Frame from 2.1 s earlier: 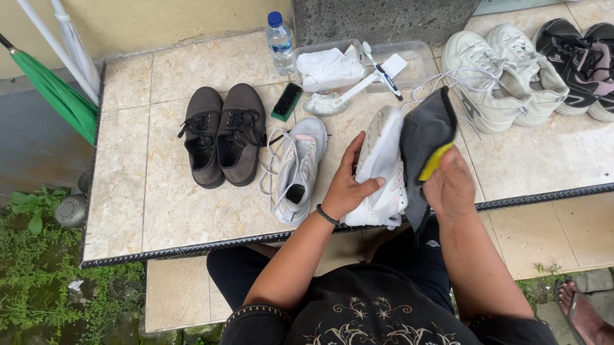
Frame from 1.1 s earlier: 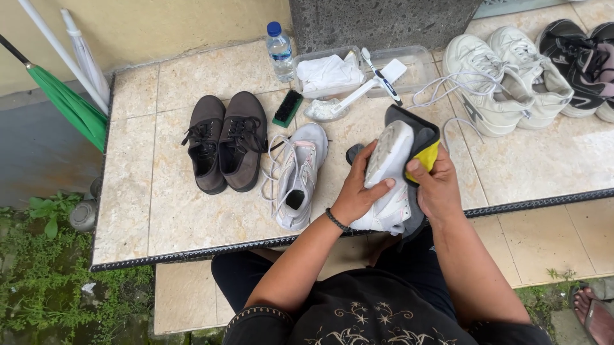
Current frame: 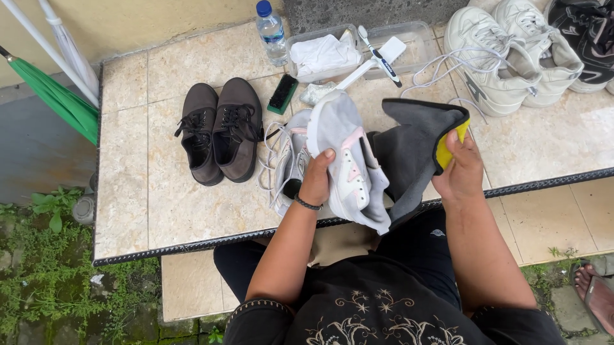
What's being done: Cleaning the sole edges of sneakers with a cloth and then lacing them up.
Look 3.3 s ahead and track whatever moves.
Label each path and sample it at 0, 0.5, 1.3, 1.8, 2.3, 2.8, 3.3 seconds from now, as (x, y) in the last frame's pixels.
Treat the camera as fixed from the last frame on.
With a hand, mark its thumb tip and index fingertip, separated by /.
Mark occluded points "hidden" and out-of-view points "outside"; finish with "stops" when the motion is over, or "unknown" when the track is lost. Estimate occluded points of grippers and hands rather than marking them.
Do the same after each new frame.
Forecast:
white sneaker with pink trim: (347, 161) (337, 158) (373, 158) (381, 157) stops
gray and yellow cloth: (415, 149) (404, 153) (430, 153) (428, 160) stops
left hand: (334, 152)/(339, 133) (311, 137)/(325, 129) (352, 127)/(364, 131) (364, 130)/(348, 138) (375, 146)/(349, 131) (365, 148)/(352, 132) (365, 151)/(354, 133)
right hand: (452, 131)/(444, 116) (437, 151)/(435, 130) (469, 127)/(482, 125) (471, 121)/(478, 115) (473, 118)/(485, 117) (481, 117)/(494, 121) (477, 119)/(481, 125)

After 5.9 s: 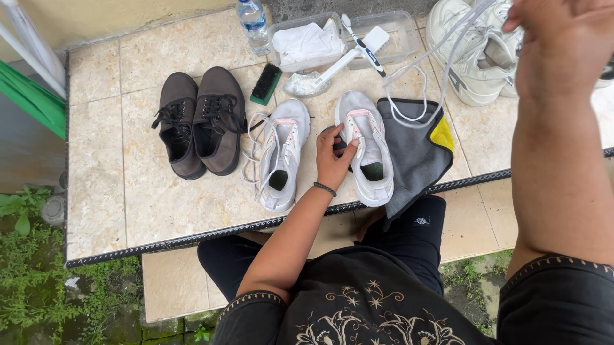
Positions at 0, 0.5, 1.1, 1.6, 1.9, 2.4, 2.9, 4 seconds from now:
white sneaker with pink trim: (366, 149) (361, 160) stops
white shoelace: (427, 65) (390, 106) (383, 102) (373, 107) (367, 104) (366, 105) (366, 108) (366, 85)
left hand: (355, 142)/(341, 124) (367, 94)/(384, 84) (399, 121)/(400, 104) (389, 128)/(388, 112) (383, 119)/(377, 107) (383, 125)/(378, 110) (388, 132)/(384, 121) (319, 42)/(332, 44)
right hand: (493, 10)/outside (410, 126)/(416, 118) (396, 139)/(404, 135) (398, 131)/(384, 132) (394, 133)/(392, 130) (396, 132)/(393, 126) (392, 131)/(393, 127) (435, 142)/(437, 141)

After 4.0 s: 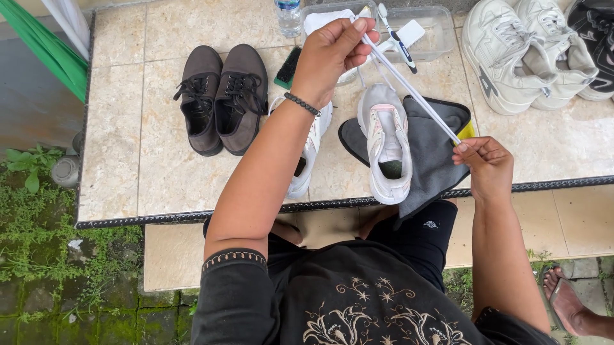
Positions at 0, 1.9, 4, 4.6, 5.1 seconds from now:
white shoelace: (398, 77) (358, 105) (368, 77) (363, 93) (364, 91)
left hand: (362, 24)/(374, 28) (386, 32)/(377, 44) (326, 69)/(328, 58) (375, 137)/(379, 132) (372, 140)/(377, 136)
right hand: (461, 144)/(462, 143) (422, 139)/(419, 128) (537, 64)/(556, 64) (389, 138)/(392, 131) (404, 107)/(404, 100)

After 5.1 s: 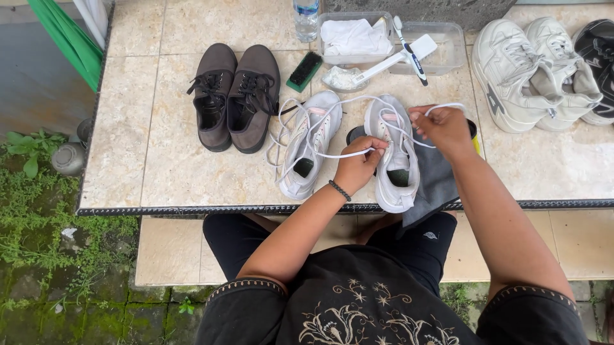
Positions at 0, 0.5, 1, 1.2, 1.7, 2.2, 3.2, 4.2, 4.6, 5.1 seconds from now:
white shoelace: (376, 102) (380, 86) (379, 109) (372, 104) (364, 107) (379, 110) stops
left hand: (380, 150)/(385, 147) (373, 154)/(378, 151) (376, 156)/(381, 153) (377, 158)/(382, 154) (371, 156)/(376, 152) (373, 143)/(383, 138) (385, 134)/(394, 133) (398, 132)/(395, 130) (397, 140)/(395, 132) (392, 136)/(397, 132)
right hand: (414, 121)/(414, 113) (424, 102)/(424, 96) (427, 110)/(427, 107) (398, 101)/(394, 97) (403, 97)/(398, 96) (438, 104)/(436, 100) (411, 122)/(410, 116) (404, 119)/(401, 114) (411, 118)/(411, 112) (409, 125)/(409, 118)

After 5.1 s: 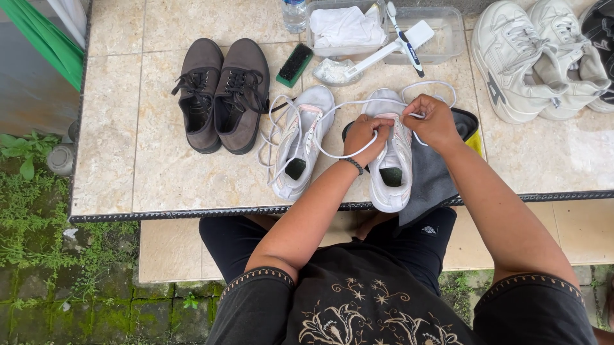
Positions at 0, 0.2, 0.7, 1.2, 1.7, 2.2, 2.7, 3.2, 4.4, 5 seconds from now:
left hand: (387, 130)/(393, 126) (388, 130)/(393, 125) (393, 127)/(392, 125) (396, 130)/(394, 127) (391, 128)/(390, 131) (382, 127)/(383, 118) (374, 117)/(376, 111) (377, 120)/(379, 114) (372, 123)/(372, 120) (369, 129)/(374, 127)
right hand: (404, 118)/(404, 111) (403, 119)/(404, 112) (398, 135)/(404, 116) (409, 141)/(407, 122) (412, 139)/(405, 119) (396, 142)/(391, 130) (398, 143)/(392, 130) (397, 144)/(390, 130) (382, 137)/(382, 122) (379, 132)/(381, 125)

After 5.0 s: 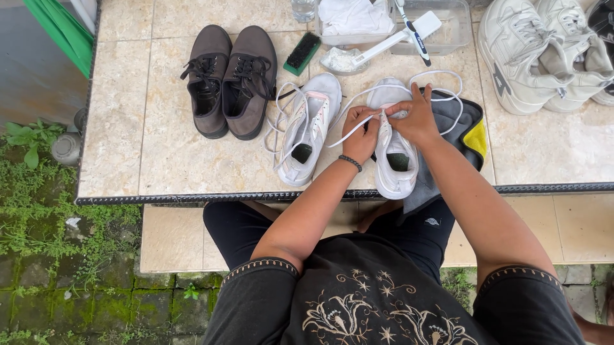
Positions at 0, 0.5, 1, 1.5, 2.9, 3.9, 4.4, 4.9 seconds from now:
left hand: (374, 115)/(379, 114) (399, 144)/(379, 102) (395, 140)/(381, 105) stops
right hand: (383, 119)/(386, 112) (388, 116)/(386, 115) (395, 120)/(395, 125) (401, 120)/(397, 119) (403, 110)/(404, 105) (404, 125)/(402, 122) (407, 125)/(401, 122) (400, 134)/(401, 131)

